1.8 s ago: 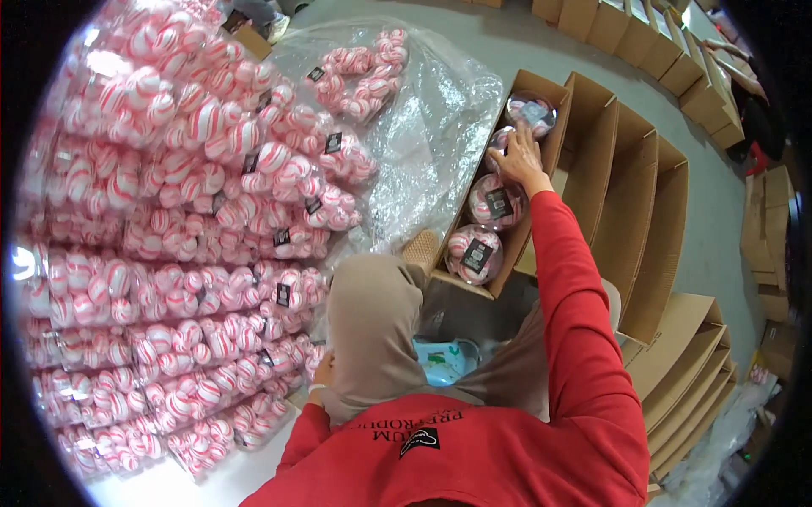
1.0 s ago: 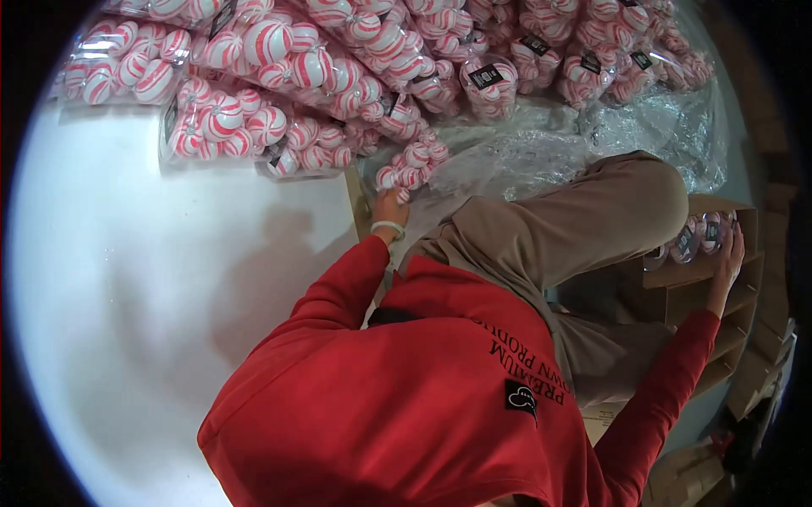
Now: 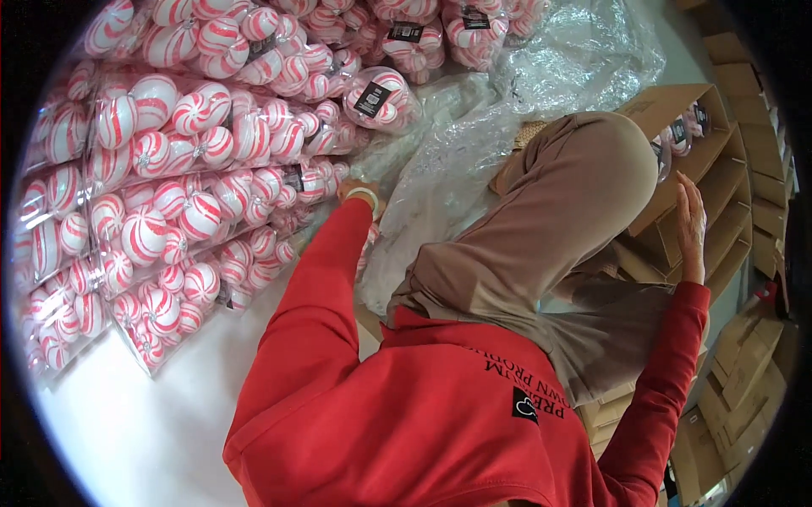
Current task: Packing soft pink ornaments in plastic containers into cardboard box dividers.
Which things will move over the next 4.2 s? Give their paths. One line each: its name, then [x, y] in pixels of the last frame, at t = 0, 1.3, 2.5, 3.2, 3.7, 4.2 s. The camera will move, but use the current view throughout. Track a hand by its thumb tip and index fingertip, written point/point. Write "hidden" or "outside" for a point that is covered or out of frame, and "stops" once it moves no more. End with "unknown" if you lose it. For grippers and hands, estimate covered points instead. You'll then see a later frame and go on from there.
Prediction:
clear tube of pink striped ornaments: [365, 234] [774, 270] [646, 224] [629, 229] [646, 219] [616, 223]
clear tube of pink striped ornaments: hidden hidden hidden [342, 96] outside [736, 230]
narrow open cardboard box: [691, 203] [657, 186] [690, 202] [690, 202] [690, 202] [674, 211]
left hand: [376, 202]/[363, 188] [708, 204]/[757, 184] [522, 3]/outside [370, 109]/[348, 64] outside [665, 194]/[707, 181]
right hand: [681, 184]/[679, 171] [592, 211]/[595, 200] [598, 205]/[605, 200] [592, 221]/[624, 187] [570, 200]/[602, 160] [533, 202]/[568, 156]

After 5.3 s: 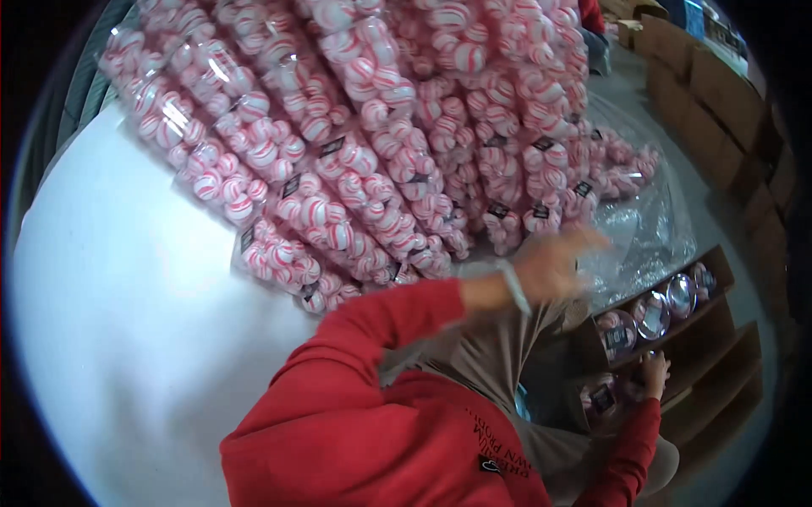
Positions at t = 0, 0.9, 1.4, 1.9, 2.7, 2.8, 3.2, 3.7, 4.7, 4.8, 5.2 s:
clear tube of pink striped ornaments: [638, 380] [641, 368] [637, 351] [640, 363] stops
clear tube of pink striped ornaments: hidden hidden hidden hidden [604, 277] [604, 277] [589, 293] [563, 255] [674, 345] [679, 345] [686, 333]
left hand: [585, 283]/[601, 248] [382, 47]/[334, 52] outside outside [513, 187]/[524, 145] [534, 235]/[549, 194] [616, 289]/[630, 262] [588, 253]/[614, 231] [667, 314]/[682, 306] [669, 270]/[680, 259] [597, 285]/[601, 276]
right hand: [643, 360]/[653, 351] [658, 348]/[674, 343] [657, 319]/[671, 318] [674, 278]/[679, 274] [658, 323]/[675, 316] [652, 326]/[670, 317] [659, 360]/[681, 339] [687, 364]/[704, 351] [669, 378]/[686, 368] [664, 381]/[684, 369] [645, 417]/[667, 399]

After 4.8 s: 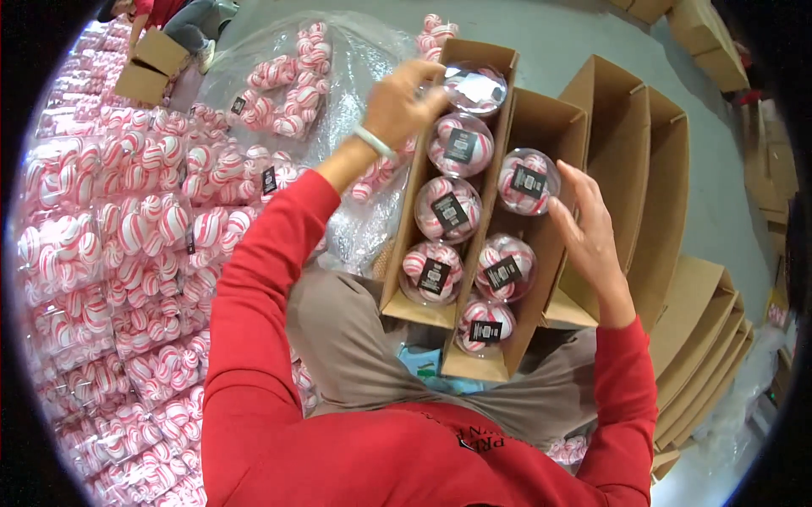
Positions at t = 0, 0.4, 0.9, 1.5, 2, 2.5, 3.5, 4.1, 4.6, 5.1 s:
clear tube of pink striped ornaments: [435, 41] [435, 41] [429, 51] [432, 45] [426, 40] [380, 35] [429, 54] [397, 43] [571, 128] [539, 124]
left hand: [441, 102]/[440, 80] [407, 165]/[402, 154] [421, 77]/[422, 69] [425, 77]/[429, 69] [440, 75]/[439, 75] [398, 72]/[362, 70] [450, 76]/[402, 87] [381, 51]/[341, 57] [525, 94]/[549, 8] [508, 132]/[540, 67]
right hand: [554, 200]/[562, 164] [571, 249]/[575, 210] [574, 262]/[576, 225] [574, 270]/[576, 234] [571, 267]/[573, 232] [551, 282]/[555, 235] [555, 296]/[569, 241] [534, 293]/[544, 235] [569, 249]/[585, 198] [561, 235]/[581, 184]

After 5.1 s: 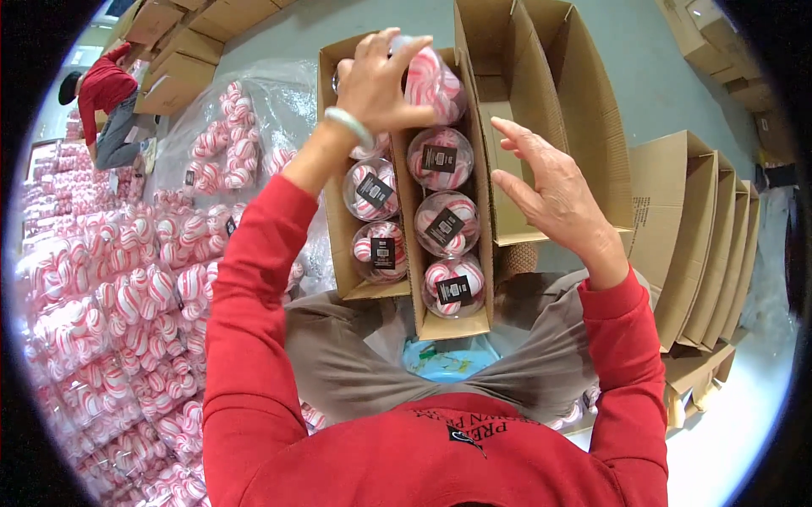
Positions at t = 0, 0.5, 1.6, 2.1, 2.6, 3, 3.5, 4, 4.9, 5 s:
clear tube of pink striped ornaments: [429, 82] [426, 102] stops
clear tube of pink striped ornaments: [279, 157] [279, 157] [318, 190] [310, 179] [414, 131] [569, 143] [509, 177] [510, 162] [522, 123] [524, 128]
left hand: [428, 107]/[429, 39] [460, 155]/[462, 145] [339, 220]/[310, 223] [281, 217]/[284, 210] [342, 171]/[337, 101] [515, 175]/[522, 120] [501, 191]/[505, 149] [271, 199]/[262, 167] [417, 114]/[428, 107] [405, 106]/[447, 97]
right hand: [504, 174]/[501, 119] [508, 174]/[499, 125] [500, 221]/[483, 179] [468, 146]/[469, 104] [509, 87]/[501, 15] [602, 114]/[606, 76] [497, 195]/[503, 178] [498, 166]/[491, 109] [583, 100]/[586, 39] [610, 92]/[593, 37]

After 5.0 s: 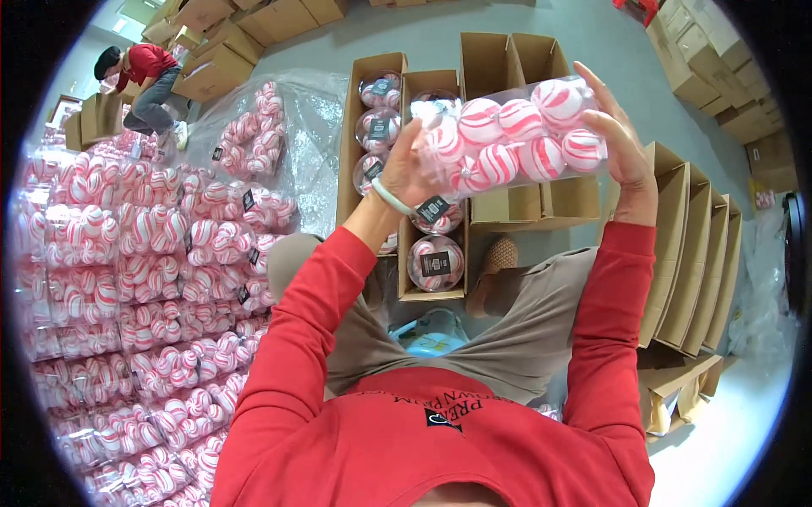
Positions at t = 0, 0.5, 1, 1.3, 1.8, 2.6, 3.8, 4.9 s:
clear tube of pink striped ornaments: [511, 136] [514, 166] [517, 183] [484, 224] [482, 214] stops
clear tube of pink striped ornaments: hidden hidden hidden hidden hidden [62, 135] [132, 174] [478, 80]
clear tube of pink striped ornaments: hidden hidden hidden hidden hidden [46, 224] [106, 270] [389, 125]
left hand: [418, 116]/[454, 116] [466, 156]/[458, 123] [479, 195]/[473, 164] [457, 195]/[452, 165] [106, 292]/[77, 325] unknown
right hand: [589, 110]/[580, 68] [491, 137]/[487, 126] [490, 160]/[502, 166] [503, 164]/[511, 165] [477, 83]/[487, 75] [88, 92]/[105, 37] [129, 198]/[106, 105] [464, 87]/[526, 40]

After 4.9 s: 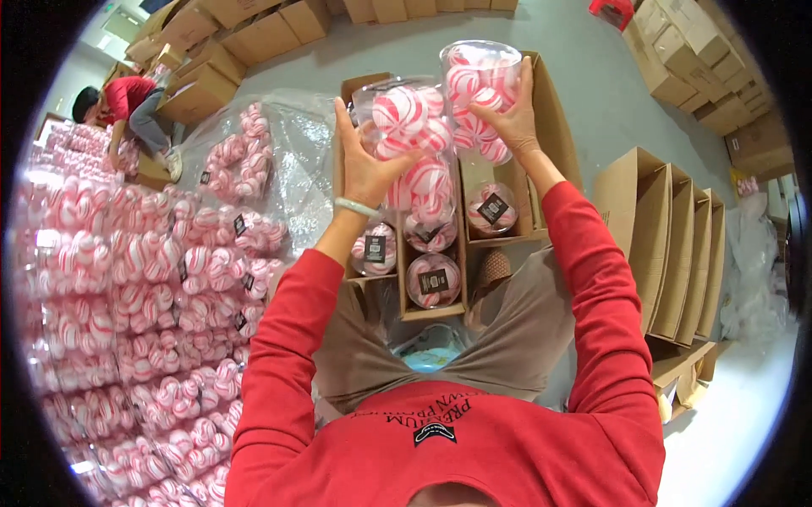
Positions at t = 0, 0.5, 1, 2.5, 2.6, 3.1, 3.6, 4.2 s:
clear tube of pink striped ornaments: [485, 99] [485, 167] [482, 144] [492, 152] [491, 160] [507, 182] [503, 169] [503, 169]
clear tube of pink striped ornaments: [406, 142] [408, 148] [401, 150] [406, 164] [400, 166] [410, 159] [435, 145] [494, 84]
left hand: [420, 153]/[337, 102] [423, 166]/[339, 115] [415, 159]/[324, 121] [410, 206]/[378, 150] [404, 206]/[372, 152] [418, 205]/[386, 149] [460, 198]/[396, 113] [428, 172]/[373, 116]
right hand: [471, 106]/[527, 61] [491, 188]/[503, 160] [480, 147]/[494, 135] [488, 200]/[488, 189] [486, 219]/[485, 210] [487, 244]/[484, 241] [441, 154]/[402, 76] [514, 76]/[497, 17]

